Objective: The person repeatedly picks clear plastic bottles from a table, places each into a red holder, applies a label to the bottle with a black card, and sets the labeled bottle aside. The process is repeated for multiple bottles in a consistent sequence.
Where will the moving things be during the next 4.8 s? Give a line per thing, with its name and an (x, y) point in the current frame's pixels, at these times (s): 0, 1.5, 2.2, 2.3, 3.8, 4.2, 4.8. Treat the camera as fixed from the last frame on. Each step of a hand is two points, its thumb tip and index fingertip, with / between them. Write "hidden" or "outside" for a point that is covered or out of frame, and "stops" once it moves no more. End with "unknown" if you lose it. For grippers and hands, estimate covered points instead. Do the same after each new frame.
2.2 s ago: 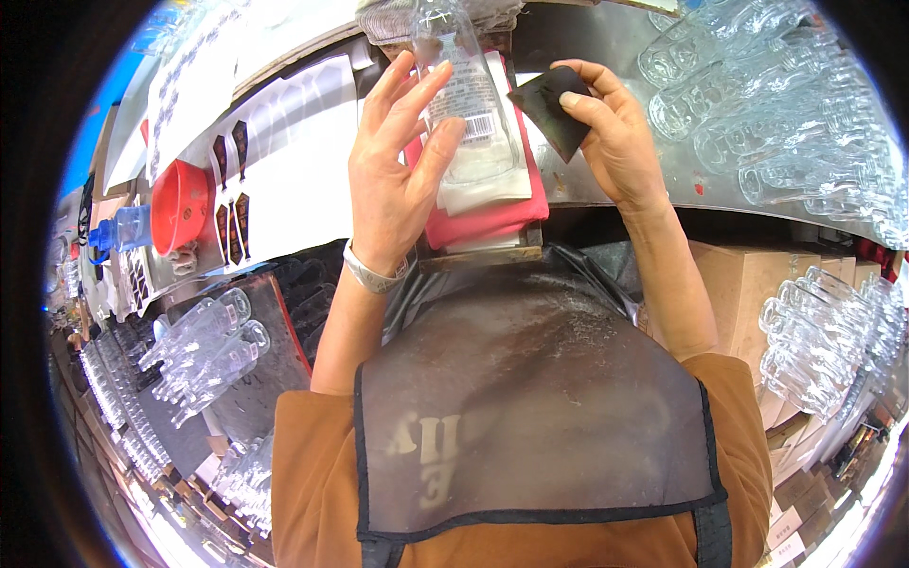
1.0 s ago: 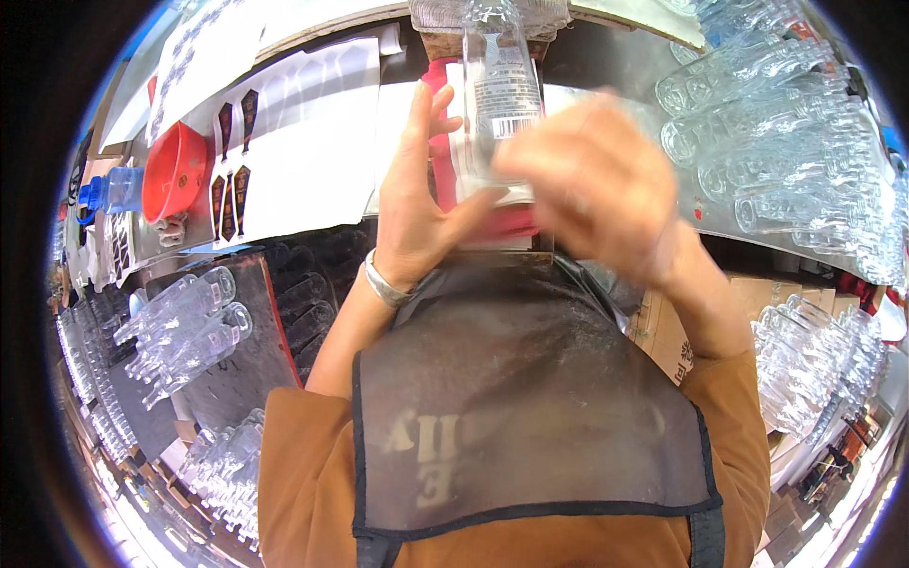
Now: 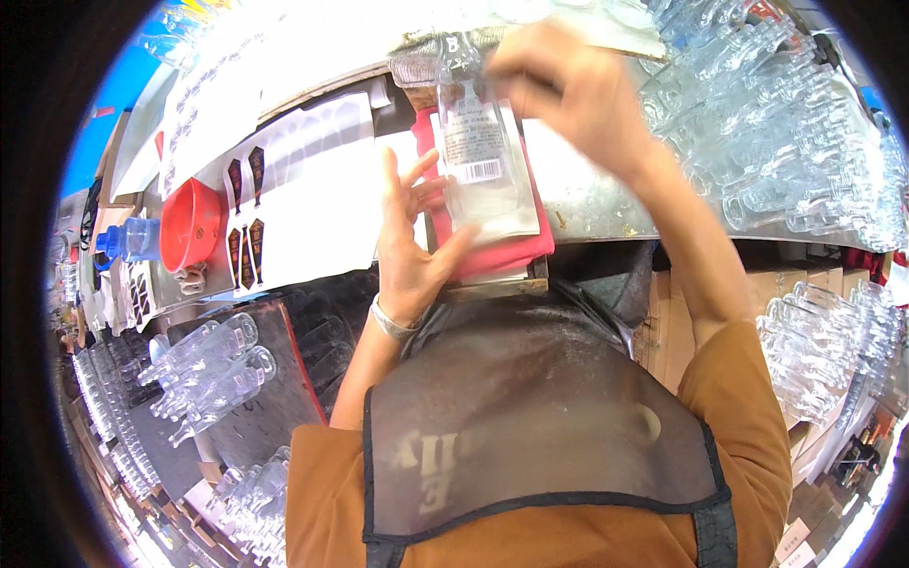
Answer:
clear bottle: (474, 139) (476, 138) (159, 523) outside (205, 439) stops
black scraper card: (531, 88) (527, 68) (498, 164) (490, 156) (530, 16) outside (558, 95)
clear bottle: hidden hidden hidden hidden outside outside (463, 107)
left hand: (473, 226)/(384, 145) (477, 21)/(431, 0) unknown
right hand: (505, 106)/(498, 79) (522, 76)/(515, 57) (523, 164)/(501, 141) (503, 147)/(486, 122) outside unknown

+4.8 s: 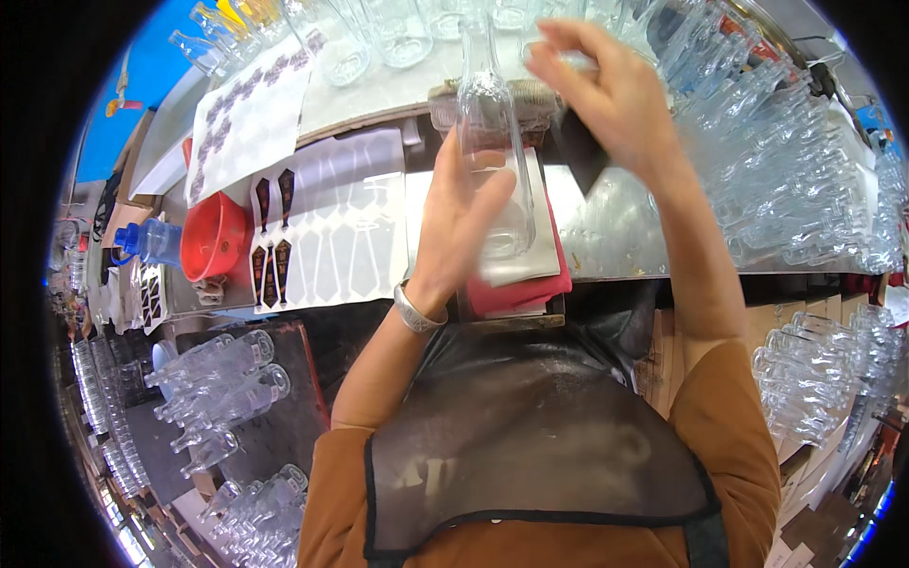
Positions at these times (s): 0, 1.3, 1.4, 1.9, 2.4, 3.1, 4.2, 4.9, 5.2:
black scraper card: (579, 151) (578, 290) (577, 297) (605, 281) (618, 291) (576, 285) (562, 245) (576, 270) (575, 273)
clear bottle: (494, 156) (501, 169) (503, 171) stops
black and gold tie-shaped label: (286, 190) hidden hidden (298, 205) (320, 254) (368, 217) (509, 190) (506, 182) (507, 182)
left hand: (510, 170)/(468, 121) (524, 213)/(471, 151) (510, 208)/(454, 151) (370, 218)/(320, 201) (390, 251)/(354, 225) (356, 221)/(365, 212) (501, 177)/(498, 126) (510, 209)/(469, 142) (496, 213)/(468, 165)
right hand: (534, 63)/(546, 32) (542, 242)/(534, 210) (554, 240)/(544, 210) (592, 217)/(582, 198) (607, 220)/(598, 207) (548, 265)/(547, 210) (518, 193)/(522, 154) (532, 211)/(532, 168) (530, 210)/(529, 176)

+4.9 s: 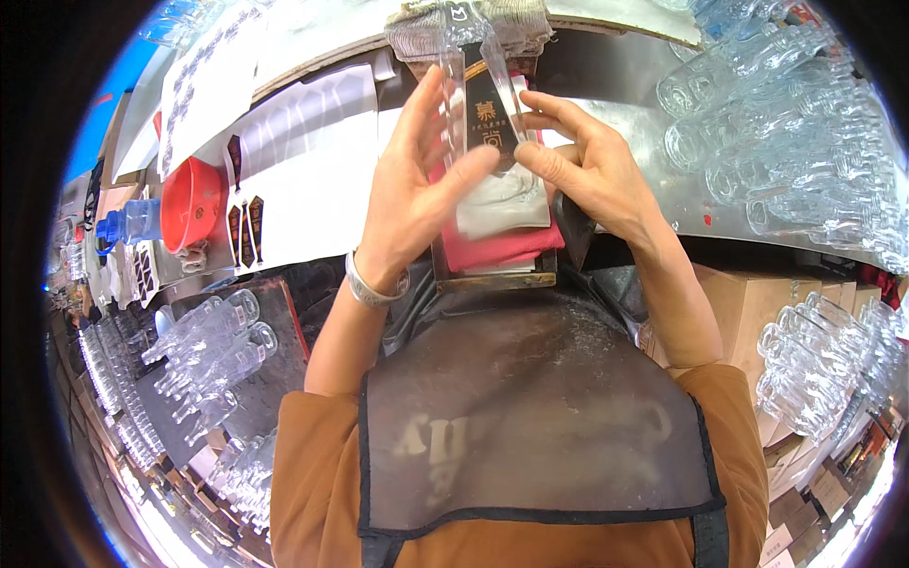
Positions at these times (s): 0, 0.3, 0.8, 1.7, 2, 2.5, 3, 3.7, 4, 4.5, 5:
black scraper card: (572, 224) (570, 228) (560, 227) (514, 79) (469, 11) (479, 207) (515, 166) (555, 122) (550, 126) (548, 124) (580, 111)
left hand: (488, 150)/(440, 71) (472, 154)/(443, 98) (471, 149)/(446, 95) (476, 155)/(427, 95) (482, 159)/(426, 95) (495, 213)/(419, 116) (490, 220)/(426, 123) (447, 39)/(473, 69) (443, 35)/(489, 63) (439, 42)/(482, 67) (465, 29)/(468, 77)
right hand: (518, 152)/(523, 99) (515, 151)/(518, 109) (506, 149)/(513, 112) (523, 73)/(499, 43) (489, 8)/outside (515, 199)/(476, 189) (527, 234)/(496, 216) (492, 29)/(503, 76) (478, 35)/(510, 85) (469, 37)/(498, 77) (583, 44)/(546, 64)

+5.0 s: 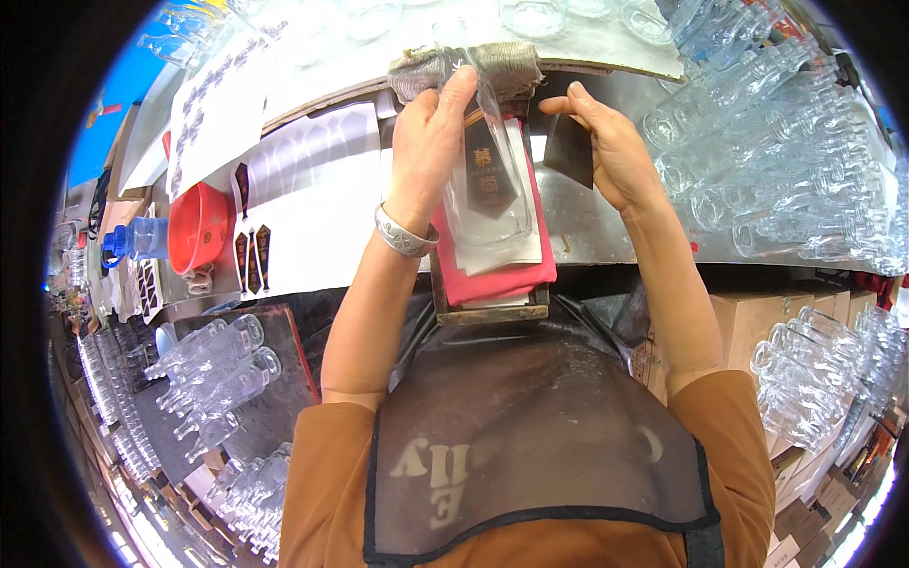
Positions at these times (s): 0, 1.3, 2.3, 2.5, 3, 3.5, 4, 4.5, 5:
black scraper card: (570, 151) hidden (502, 104) (487, 201) (485, 158) (585, 275) (592, 293) (606, 259) (603, 265)
left hand: (463, 74)/(467, 118) (394, 108)/(435, 108) (487, 249)/(411, 144) (487, 250)/(413, 145) (508, 235)/(417, 145) (505, 236)/(422, 139) (423, 202)/(357, 136) (231, 126)/(206, 134) (228, 130)/(213, 119)
right hand: (572, 86)/(538, 105) (470, 117)/(445, 102) (520, 122)/(505, 96) (527, 218)/(508, 200) (497, 170)/(471, 152) (557, 180)/(521, 195) (553, 220)/(558, 188) (584, 187)/(586, 162) (584, 195)/(585, 171)

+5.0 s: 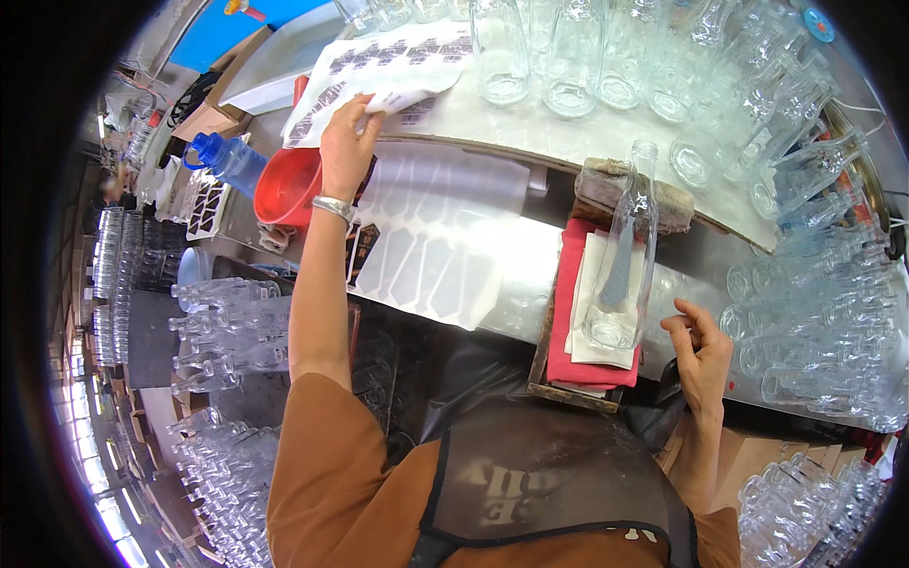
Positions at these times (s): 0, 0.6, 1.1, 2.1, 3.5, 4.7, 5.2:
black scraper card: (668, 383) (666, 383) (664, 389) hidden hidden (623, 227) (595, 324)
clear barcode label: hidden (356, 105) (360, 125) (628, 272) (626, 276) (626, 279) (627, 250)
left hand: (385, 117)/(372, 95) (353, 116)/(350, 99) (352, 146)/(351, 130) (612, 306)/(642, 272) (612, 292)/(631, 245) (607, 351)/(578, 234) (603, 346)/(562, 237)
right hand: (673, 324)/(679, 305) (670, 324)/(673, 305) (655, 338)/(665, 304) (612, 350)/(642, 289) (662, 272)/(647, 258) (639, 223)/(637, 201) (608, 279)/(604, 260)

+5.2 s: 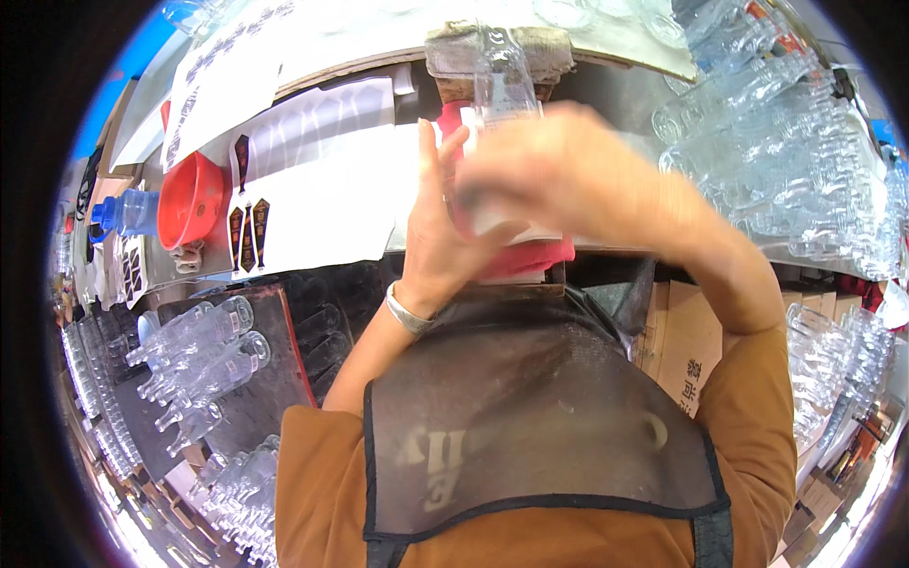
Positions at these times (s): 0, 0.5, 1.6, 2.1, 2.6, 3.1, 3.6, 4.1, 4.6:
black scraper card: (486, 195) (557, 118) hidden (531, 108) (668, 96) (619, 75) (603, 82) (574, 104) (588, 125)
clear bottle: (507, 114) (497, 133) (504, 150) (504, 140) (528, 145) (216, 562) (195, 479) (179, 444) (179, 444)
clear barcode label: (507, 108) (500, 137) hidden (512, 144) hidden hidden hidden hidden hidden
left hand: (522, 225)/(423, 119) (501, 228)/(426, 120) (517, 227)/(424, 132) (443, 65)/(459, 67) (562, 49)/(549, 49) (154, 415)/(164, 406) (176, 405)/(186, 408) (176, 405)/(181, 411) (140, 430)/(145, 442)
right hand: (484, 139)/(469, 120) (556, 144)/(549, 119) (511, 132)/(491, 111) (554, 110)/(551, 83) (680, 89)/(674, 74) (646, 67)/(636, 56) (627, 69)/(617, 62) (588, 85)/(576, 75) (605, 106)/(592, 99)

